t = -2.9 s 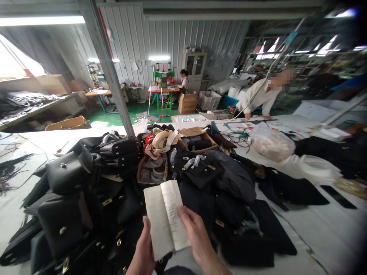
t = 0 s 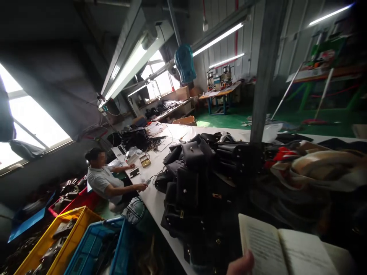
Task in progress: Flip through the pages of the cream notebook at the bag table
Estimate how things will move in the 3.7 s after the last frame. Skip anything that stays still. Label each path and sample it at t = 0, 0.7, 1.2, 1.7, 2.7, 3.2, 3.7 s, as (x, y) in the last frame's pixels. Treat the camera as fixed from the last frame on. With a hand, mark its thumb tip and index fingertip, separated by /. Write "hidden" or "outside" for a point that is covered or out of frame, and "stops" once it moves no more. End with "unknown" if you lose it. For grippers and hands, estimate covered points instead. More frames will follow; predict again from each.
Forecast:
cream notebook: hidden hidden (282, 273) (281, 273) outside outside outside

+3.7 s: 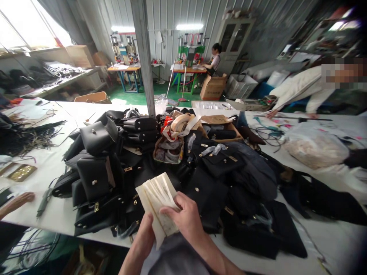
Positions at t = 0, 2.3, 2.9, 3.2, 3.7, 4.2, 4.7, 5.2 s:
cream notebook: (159, 205) (158, 207) (161, 205) (164, 204) (164, 199) (162, 199) (162, 198) (166, 196)
right hand: (162, 208)/(176, 212) (172, 206)/(168, 201) (169, 207)/(171, 205) (174, 197)/(178, 210) (181, 199)/(182, 189) (185, 194)/(181, 187) stops

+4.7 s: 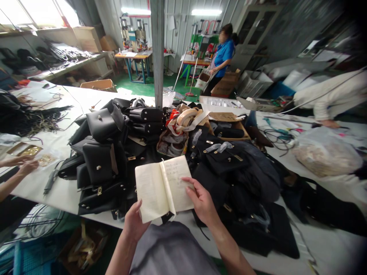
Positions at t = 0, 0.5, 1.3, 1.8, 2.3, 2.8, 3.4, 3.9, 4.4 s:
cream notebook: (165, 189) (168, 187) (167, 186) (163, 190) (159, 195) (166, 190) (160, 189) (168, 184) (170, 182)
left hand: (140, 198)/(151, 195) (156, 203)/(158, 190) (154, 204)/(155, 190) (154, 204)/(161, 193) unknown
right hand: (187, 187)/(184, 180) (190, 187)/(183, 180) (183, 196)/(184, 181) (178, 192)/(175, 182) (174, 195)/(171, 205) (188, 185)/(188, 178) (171, 215)/(175, 190) (182, 194)/(187, 181) (174, 199)/(190, 179)

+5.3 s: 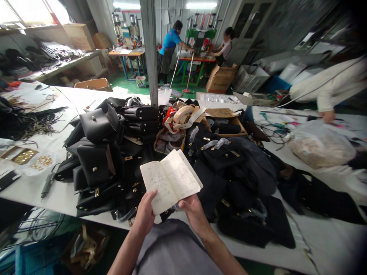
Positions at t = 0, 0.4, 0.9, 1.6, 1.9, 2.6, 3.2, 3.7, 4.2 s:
cream notebook: (170, 181) (169, 181) (169, 182) (163, 186) (163, 186) (162, 185) (162, 188) (164, 188) (160, 192)
left hand: (157, 188)/(159, 185) (162, 190)/(161, 186) (155, 188)/(159, 185) (153, 194)/(157, 188) (154, 194)/(156, 188) (142, 198)/(148, 194) (130, 192)/(148, 190) (147, 202)/(154, 193) (140, 209)/(148, 194)
right hand: (181, 202)/(183, 178) (171, 198)/(178, 182) (173, 196)/(179, 180) (172, 198)/(176, 183) (174, 195)/(176, 185) (177, 192)/(180, 186) (177, 194)/(180, 187) (179, 194)/(184, 184) (188, 190)/(193, 180)

